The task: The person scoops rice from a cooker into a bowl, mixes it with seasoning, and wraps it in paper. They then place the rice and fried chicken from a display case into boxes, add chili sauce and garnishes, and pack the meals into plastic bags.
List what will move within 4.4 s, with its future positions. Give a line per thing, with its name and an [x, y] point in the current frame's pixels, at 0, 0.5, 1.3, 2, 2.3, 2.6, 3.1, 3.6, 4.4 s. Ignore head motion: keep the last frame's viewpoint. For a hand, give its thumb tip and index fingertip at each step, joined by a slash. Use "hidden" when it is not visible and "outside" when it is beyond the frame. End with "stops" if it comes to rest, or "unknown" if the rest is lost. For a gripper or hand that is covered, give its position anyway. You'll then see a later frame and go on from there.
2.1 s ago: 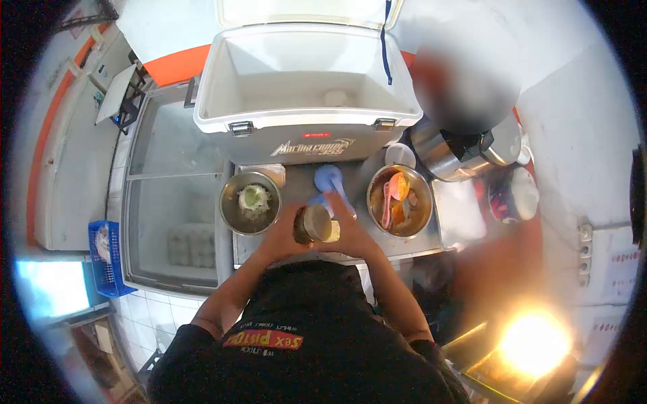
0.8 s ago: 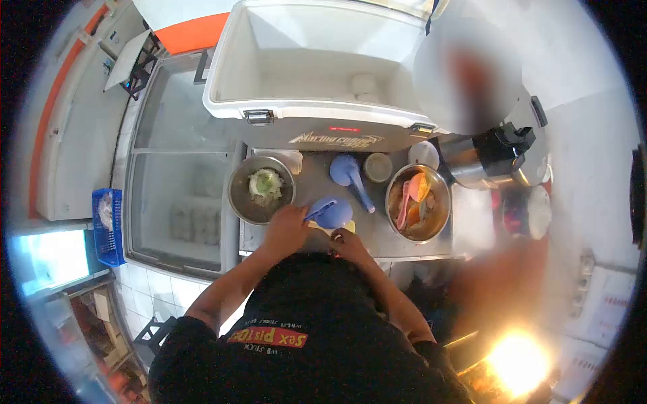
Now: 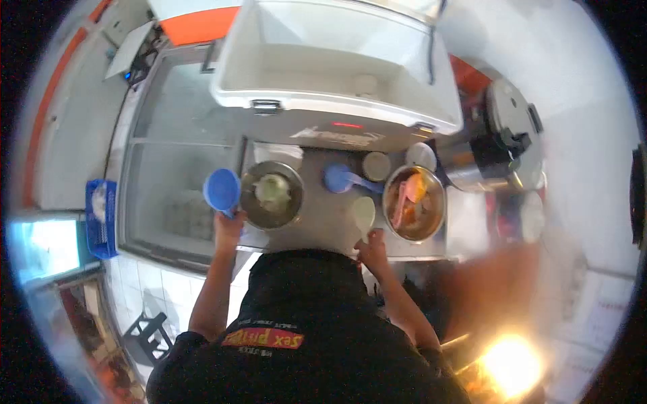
blue rice mold scoop: [222, 192] [241, 205] [241, 203] [247, 198] [244, 196] [249, 197] stops
cream rice paddle: [363, 216] [295, 221] [286, 204] [290, 206] [290, 219] [291, 229] [288, 218] [287, 210] [287, 200]
small steel mixing bowl: [271, 194] [280, 217] [274, 208] [276, 206] [277, 205] [280, 204] [280, 200] [287, 198] [291, 197]
portion of seasoned rice: [272, 190] [288, 210] [280, 205] [285, 206] [286, 205] [285, 203] [288, 197] stops
left hand: [243, 210]/[237, 206] [261, 223]/[255, 218] [260, 222]/[255, 219] [263, 220]/[257, 213] [264, 219]/[255, 205] [266, 220]/[257, 205] [268, 219]/[257, 202] [269, 218]/[259, 204] [271, 217]/[262, 205]
right hand: [359, 239]/[365, 235] [313, 234]/[312, 228] [302, 214]/[306, 211] [302, 218]/[306, 217] [309, 226]/[311, 224] [311, 234]/[315, 231] [306, 223]/[312, 224] [307, 229]/[306, 224] [300, 217]/[303, 219]

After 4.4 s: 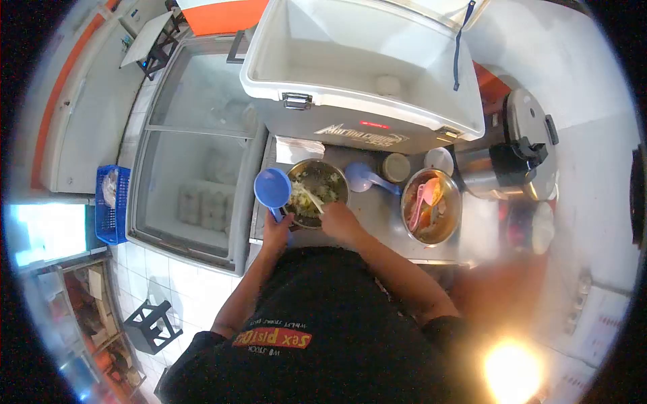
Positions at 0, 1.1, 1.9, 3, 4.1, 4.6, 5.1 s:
cream rice paddle: [308, 196] [312, 197] [314, 200] [311, 190] [339, 194] [326, 198] [327, 173]
portion of seasoned rice: [313, 196] [313, 194] [312, 196] [315, 195] [321, 188] [317, 178] [322, 190]
right hand: [320, 214]/[322, 216] [329, 204]/[329, 200] [333, 213]/[332, 211] [334, 195]/[330, 191] [341, 202]/[348, 208] [335, 195]/[332, 203] [342, 193]/[342, 191]

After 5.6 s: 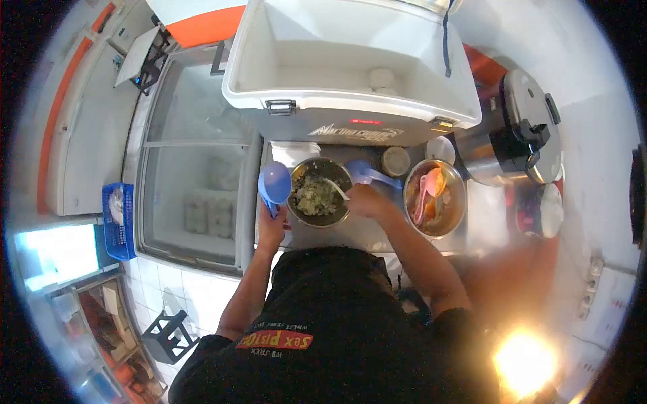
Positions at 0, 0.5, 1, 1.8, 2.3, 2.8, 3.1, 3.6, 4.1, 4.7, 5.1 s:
blue rice mold scoop: [275, 185] [300, 180] [367, 189] [349, 187] [313, 192] [317, 186] [324, 182] [331, 200] [321, 181] [323, 202] [333, 182]
cream rice paddle: [334, 187] [333, 194] [327, 194] [293, 186] [270, 168] [271, 163] [278, 165] [285, 168] [270, 162] [271, 160] [288, 163]
small steel mixing bowl: [319, 191] [322, 192] [319, 191] [319, 191] [319, 192] [323, 193] [325, 195] [327, 192] [324, 190] [325, 193] [333, 194]
portion of seasoned rice: [315, 196] [316, 200] [316, 200] [316, 200] [314, 211] [313, 204] [317, 204] [317, 203] [316, 198] [328, 201] [336, 203]
left hand: [285, 205]/[279, 199] [301, 207]/[298, 201] [341, 211]/[341, 205] [298, 221]/[299, 218] [289, 194]/[283, 190] [292, 186]/[288, 182] [297, 188]/[293, 184] [302, 187]/[298, 183] [295, 184]/[292, 182] [296, 182]/[293, 181] [309, 183]/[304, 182]
right hand: [343, 200]/[343, 196] [339, 210]/[340, 207] [350, 203]/[348, 198] [357, 205]/[360, 194] [325, 200]/[320, 173] [333, 196]/[326, 170] [341, 197]/[337, 169] [347, 204]/[347, 187] [333, 198]/[338, 182] [342, 210]/[324, 187] [348, 197]/[344, 171]

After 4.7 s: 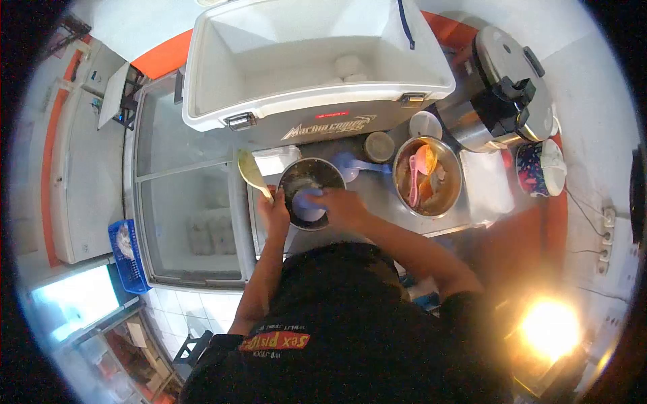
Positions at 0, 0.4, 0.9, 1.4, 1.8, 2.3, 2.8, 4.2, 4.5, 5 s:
blue rice mold scoop: [309, 203] [316, 181] [318, 199] [306, 199] [307, 198] [321, 195] [303, 194] [446, 196] [501, 196] [485, 188]
cream rice paddle: [252, 172] [267, 172] [258, 176] [247, 177] [259, 184] [265, 192] [258, 178] [248, 202] [259, 216] [273, 254]
portion of seasoned rice: [307, 204] [313, 205] [302, 195] [303, 195] [303, 196] [303, 197] [289, 188] [450, 189] [503, 191] [497, 190]
left hand: [280, 188]/[277, 188] [291, 187]/[286, 187] [288, 188]/[284, 189] [282, 189]/[276, 188] [288, 194]/[285, 194] [292, 198]/[290, 199] [290, 196]/[280, 184] [280, 216]/[272, 204] [292, 222]/[281, 212] [303, 246]/[290, 240]
right hand: [330, 207]/[308, 188] [335, 192]/[326, 168] [326, 214]/[326, 199] [331, 205]/[315, 183] [332, 206]/[322, 181] [333, 208]/[335, 187] [315, 208]/[315, 197] [450, 212]/[445, 211] [501, 208]/[499, 205] [490, 206]/[498, 189]

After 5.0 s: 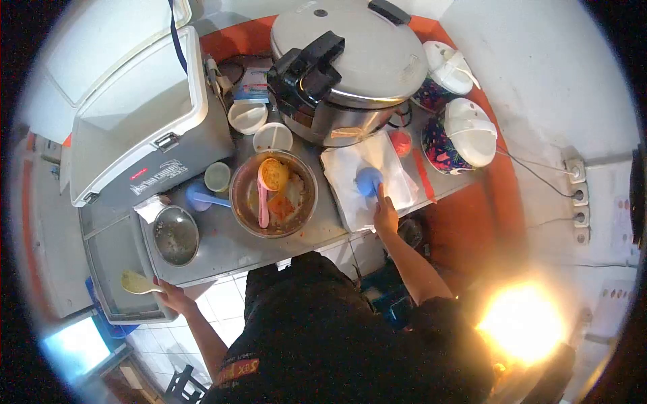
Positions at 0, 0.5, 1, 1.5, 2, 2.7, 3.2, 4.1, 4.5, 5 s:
blue rice mold scoop: [370, 183] [375, 183] [250, 206] [180, 239] stops
cream rice paddle: [137, 284] [137, 273] [161, 252] [175, 259] [180, 263] stops
white wrapping paper sheet: [368, 182] [368, 182] [368, 182] [368, 182] [368, 182] [375, 179] [380, 192] [375, 202] [381, 197] [378, 188]
left hand: [160, 277]/[155, 273] [160, 272]/[156, 266] [169, 272]/[167, 269] [170, 268]/[161, 263] [319, 198]/[323, 188] [359, 154]/[352, 144] [376, 187]/[376, 183] [361, 204]/[356, 206] [378, 185]/[374, 183] [376, 185]/[368, 186]
right hand: [379, 203]/[381, 181] [381, 204]/[386, 182] [271, 230]/[268, 201] [190, 247]/[191, 235] [391, 177]/[388, 173] [411, 163]/[407, 159] [393, 177]/[386, 164] [396, 195]/[386, 182] [391, 190]/[385, 178] [393, 176]/[393, 172]

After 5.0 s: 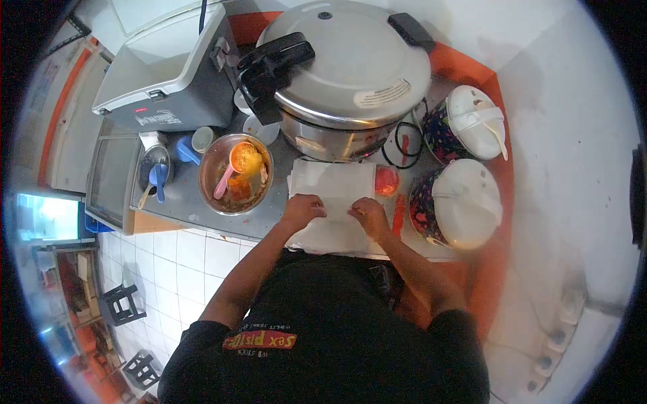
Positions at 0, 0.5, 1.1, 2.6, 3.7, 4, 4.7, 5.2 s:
white wrapping paper sheet: [334, 217] [330, 207] [331, 212] [321, 205] [272, 322] [237, 380] outside outside
left hand: [325, 211]/[319, 209] [312, 200]/[312, 196] [309, 215]/[315, 203] [311, 222]/[312, 209] [246, 249]/[252, 249] [258, 313]/[263, 316] [222, 399]/[226, 400] outside
right hand: [349, 211]/[352, 209] [349, 201]/[349, 200] [355, 216]/[351, 206] [307, 214]/[319, 190] [262, 324]/[281, 325] [237, 388]/[245, 392] outside outside

